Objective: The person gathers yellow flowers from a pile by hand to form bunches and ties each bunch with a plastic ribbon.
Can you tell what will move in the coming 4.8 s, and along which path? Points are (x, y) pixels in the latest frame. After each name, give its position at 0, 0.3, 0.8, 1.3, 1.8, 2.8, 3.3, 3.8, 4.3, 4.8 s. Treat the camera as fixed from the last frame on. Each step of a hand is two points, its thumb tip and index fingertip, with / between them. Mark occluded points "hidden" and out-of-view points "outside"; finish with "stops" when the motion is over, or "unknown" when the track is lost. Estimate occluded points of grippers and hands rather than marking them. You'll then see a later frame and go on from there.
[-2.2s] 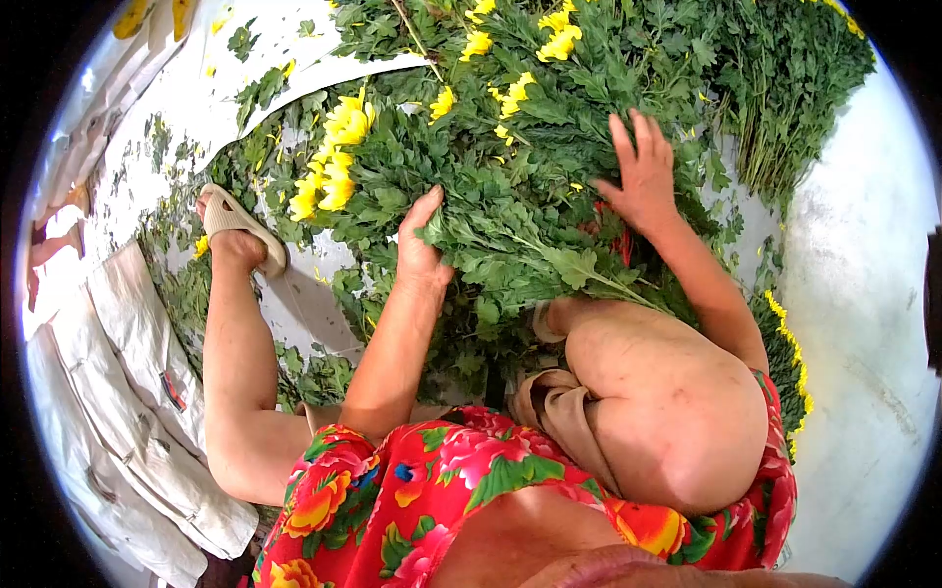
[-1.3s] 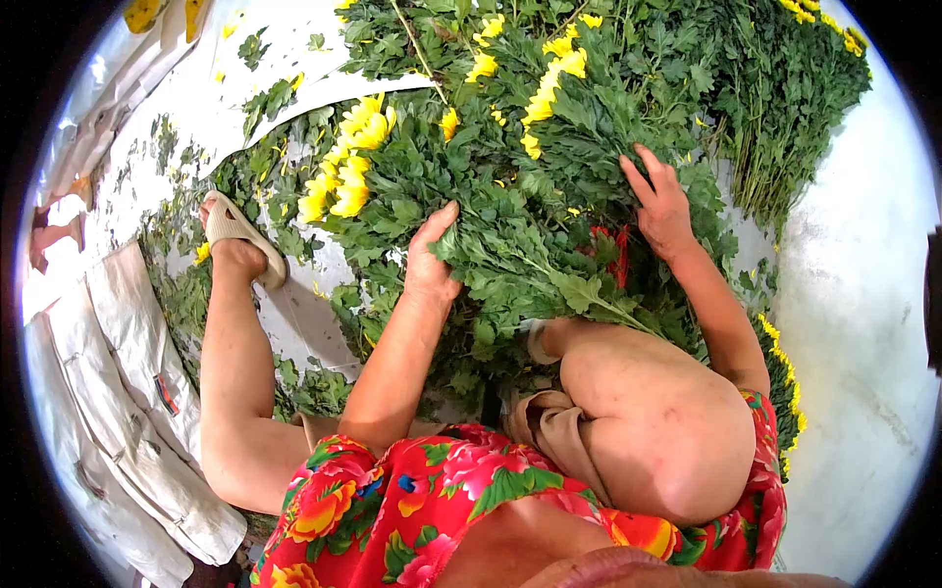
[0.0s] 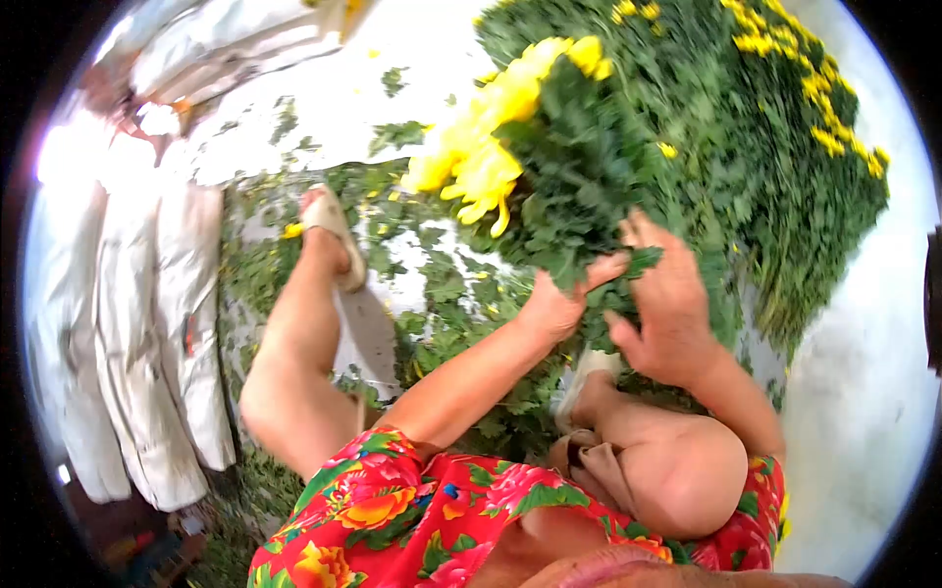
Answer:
bunch of yellow flowers: (559, 176) hidden (369, 484) (400, 501) (477, 512) (538, 417) (519, 413) (539, 404) (534, 528) (521, 561)
red plastic ribbon: hidden hidden hidden hidden hidden hidden (711, 423) (779, 406) hidden hidden

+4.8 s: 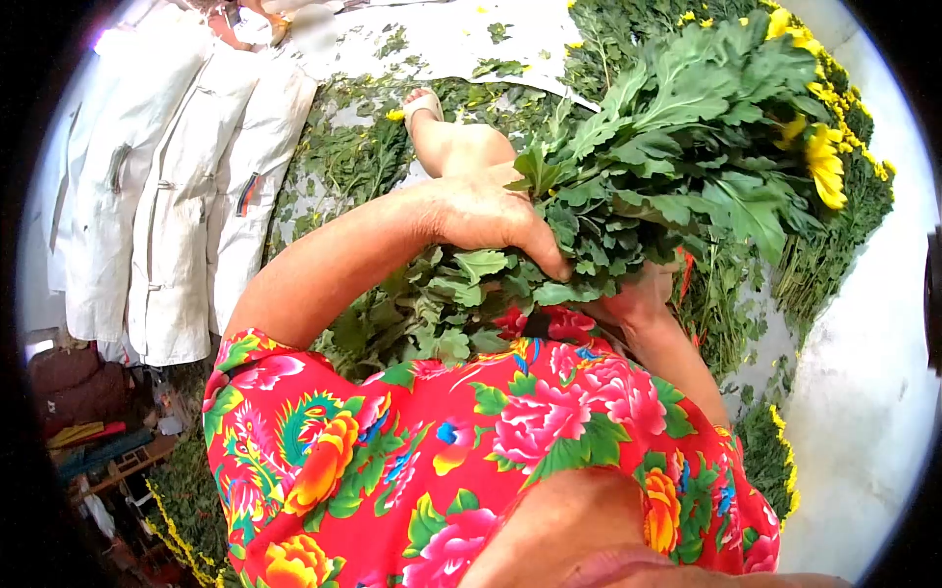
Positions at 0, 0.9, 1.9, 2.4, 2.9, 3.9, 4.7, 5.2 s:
bunch of yellow flowers: (618, 198) (623, 204) (626, 222) (628, 238) (617, 230) (611, 230) (591, 234) (597, 214)
red plastic ribbon: hidden hidden (568, 254) (570, 246) (556, 224) (566, 244) (558, 250) (531, 172)
left hand: (547, 278)/(568, 239) (558, 262)/(548, 247) (551, 205)/(553, 228) (563, 241)/(571, 226) (553, 217)/(553, 215) (549, 232)/(546, 226) (529, 221)/(521, 215) (562, 178)/(551, 208)
right hand: (586, 262)/(592, 236) (572, 230)/(577, 230) (578, 228)/(587, 223) (569, 210)/(575, 203) (587, 214)/(577, 195) (584, 223)/(580, 213) (604, 288)/(596, 279) (595, 255)/(599, 256)

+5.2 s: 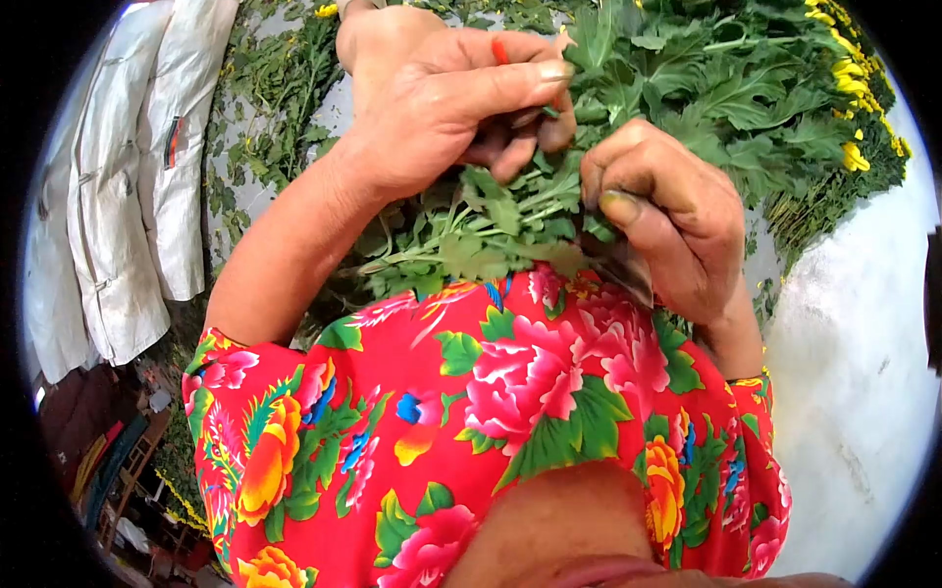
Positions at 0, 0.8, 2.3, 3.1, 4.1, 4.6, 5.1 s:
bunch of yellow flowers: (618, 132) (633, 109) (608, 124) (821, 195) (705, 409) (737, 412) (737, 412)
red plastic ribbon: (503, 56) hidden (585, 148) (902, 323) hidden hidden hidden
left hand: (561, 68)/(539, 114) (587, 169)/(590, 153) (517, 122)/(514, 115) (816, 282)/(892, 201) outside (425, 7)/outside (559, 8)/(558, 10)
right hand: (611, 196)/(615, 197) (621, 155)/(620, 129) (651, 203)/(642, 177) (878, 306)/(881, 282) (722, 453)/(725, 461) (756, 174)/(767, 169) (693, 111)/(713, 99)

